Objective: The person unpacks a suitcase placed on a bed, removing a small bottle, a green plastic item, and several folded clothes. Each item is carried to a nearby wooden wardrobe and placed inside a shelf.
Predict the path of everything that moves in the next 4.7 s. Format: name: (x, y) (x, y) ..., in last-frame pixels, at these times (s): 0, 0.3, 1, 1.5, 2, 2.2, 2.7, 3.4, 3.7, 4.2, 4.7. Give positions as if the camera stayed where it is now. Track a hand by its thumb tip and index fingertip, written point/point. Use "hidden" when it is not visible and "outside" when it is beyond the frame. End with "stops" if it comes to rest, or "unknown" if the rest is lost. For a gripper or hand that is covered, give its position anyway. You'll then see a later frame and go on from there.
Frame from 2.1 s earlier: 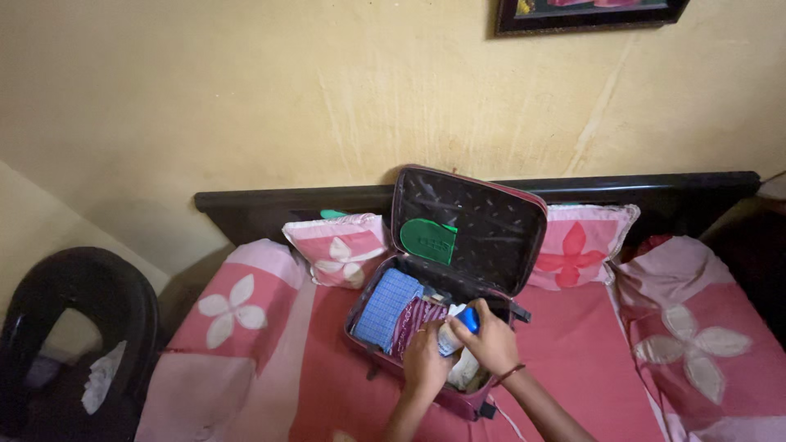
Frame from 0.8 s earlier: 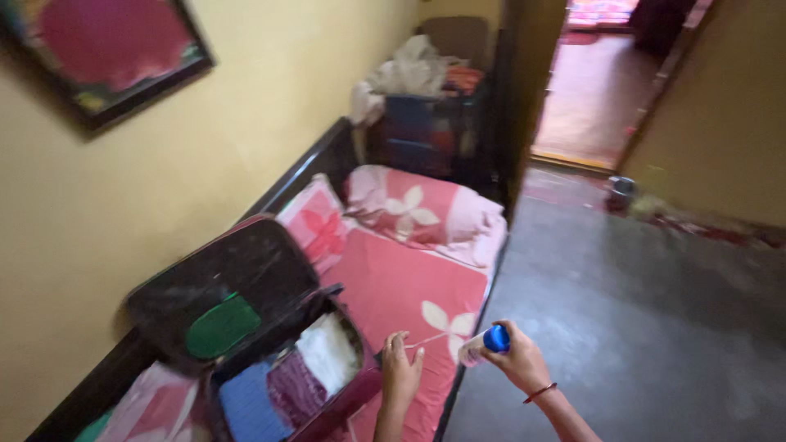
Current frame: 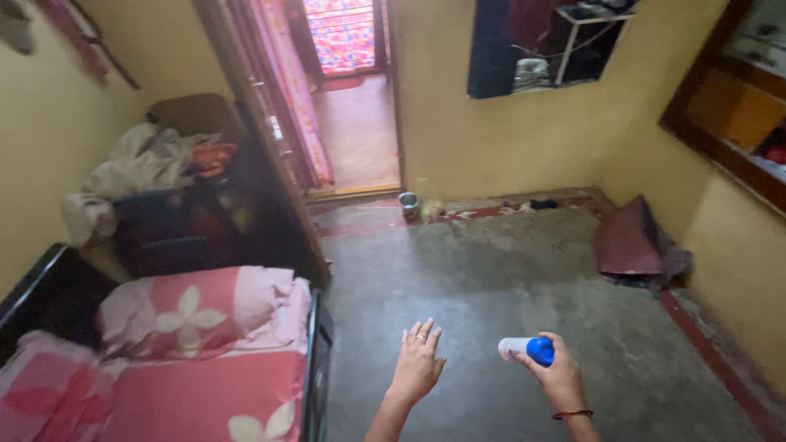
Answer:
small white bottle with blue cap: (526, 350) (580, 333) (573, 264) (664, 223) (735, 182) (749, 173) outside hidden hidden hidden hidden
left hand: (443, 360)/(437, 328) (480, 325)/(477, 293) (507, 255)/(519, 231) (594, 213)/(609, 189) (646, 177)/(663, 155) (664, 169)/(684, 147) (705, 159)/(724, 140) (727, 157)/(738, 137) (724, 158)/(734, 139) (703, 162)/(707, 141) (643, 159)/(632, 140)
right hand: (521, 355)/(544, 334) (576, 336)/(606, 322) (563, 268)/(596, 264) (657, 228)/(687, 221) (726, 189)/(758, 179) (741, 180)/(772, 172) outside outside outside (740, 173)/(770, 151) (695, 158)/(708, 137)

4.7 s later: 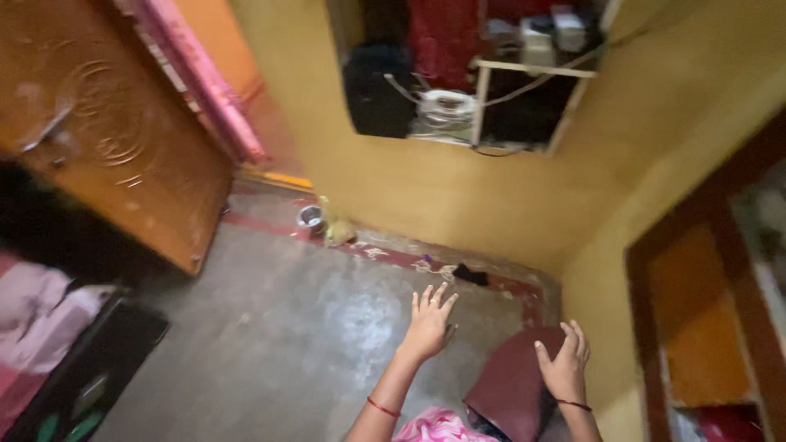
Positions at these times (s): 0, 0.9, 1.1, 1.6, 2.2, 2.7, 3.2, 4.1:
left hand: (456, 328)/(456, 294) (103, 440)/(66, 418) outside outside outside outside outside outside
right hand: (540, 342)/(567, 321) (206, 364)/(203, 335) (137, 381)/(128, 356) outside outside outside outside outside

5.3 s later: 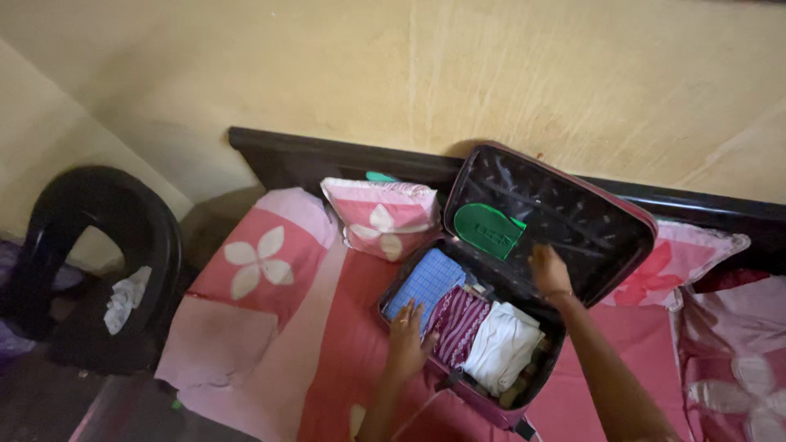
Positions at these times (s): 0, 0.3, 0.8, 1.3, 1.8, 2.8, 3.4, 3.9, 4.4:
green arch-shaped plastic mirror: (489, 230) (489, 230) (512, 237) (515, 236) (529, 236) (538, 215) (524, 205) (530, 182) (532, 194)
left hand: (437, 334)/(420, 302) (436, 336)/(418, 304) (433, 345)/(417, 313) (437, 344)/(422, 312) (427, 354)/(412, 321) (417, 371)/(406, 333) (450, 317)/(447, 285) (504, 197)/(518, 174) (527, 229)/(506, 186)
right hand: (529, 252)/(534, 244) (537, 225)/(542, 219) (538, 224)/(543, 216) (541, 225)/(540, 215) (557, 223)/(559, 215) (560, 233)/(566, 219) (532, 207)/(550, 200) (548, 194)/(564, 190) (555, 218)/(561, 205)

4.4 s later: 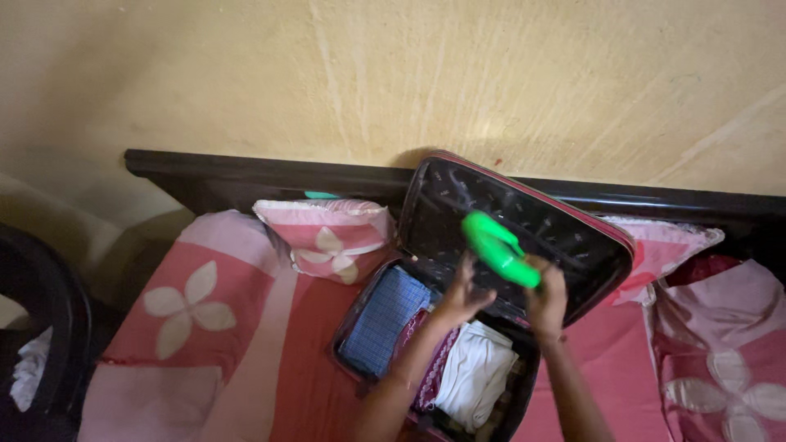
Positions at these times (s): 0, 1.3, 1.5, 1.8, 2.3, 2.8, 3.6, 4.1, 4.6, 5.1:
green arch-shaped plastic mirror: (499, 249) (515, 427) outside outside outside outside hidden hidden hidden hidden
left hand: (495, 294)/(471, 248) (496, 404)/(508, 390) (506, 434)/(495, 408) outside/(520, 435) outside outside unknown
right hand: (522, 278)/(527, 266) (498, 423)/(509, 391) outside/(525, 415) outside outside outside unknown

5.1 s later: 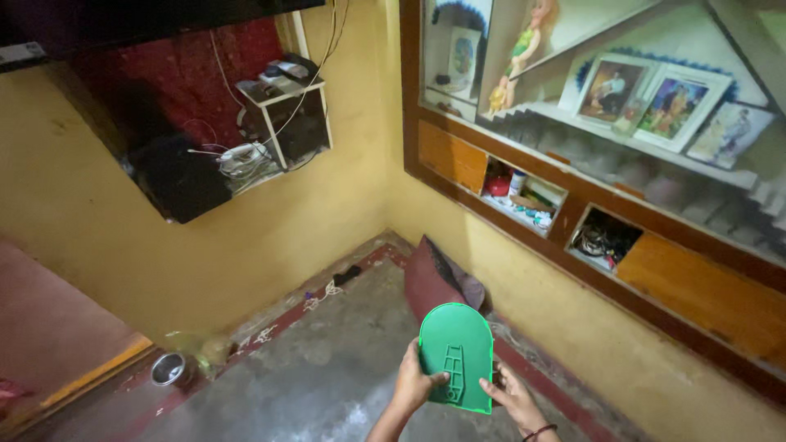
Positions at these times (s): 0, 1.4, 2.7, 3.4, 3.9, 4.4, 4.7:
green arch-shaped plastic mirror: (456, 357) (518, 119) hidden (526, 122) stops
left hand: (447, 376)/(421, 336) (468, 214)/(456, 196) (499, 205)/(490, 189) (506, 166)/(512, 144) (463, 159)/(464, 150) (466, 166)/(464, 155) (435, 150)/(431, 153)
right hand: (484, 379)/(481, 361) (526, 225)/(533, 226) (543, 200)/(557, 197) (434, 155)/(433, 155) (399, 171)/(402, 171) (357, 175)/(360, 174) (352, 186)/(353, 186)

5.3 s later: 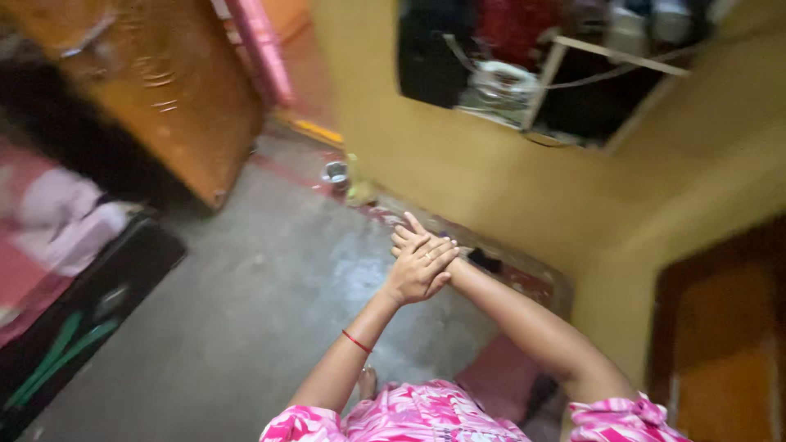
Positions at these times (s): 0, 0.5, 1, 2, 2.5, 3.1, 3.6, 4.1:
left hand: (450, 274)/(455, 249) (326, 303)/(321, 273) (119, 412)/(102, 396) outside outside outside outside outside
right hand: (404, 269)/(400, 251) (313, 308)/(289, 282) (210, 334)/(196, 304) outside outside outside outside outside

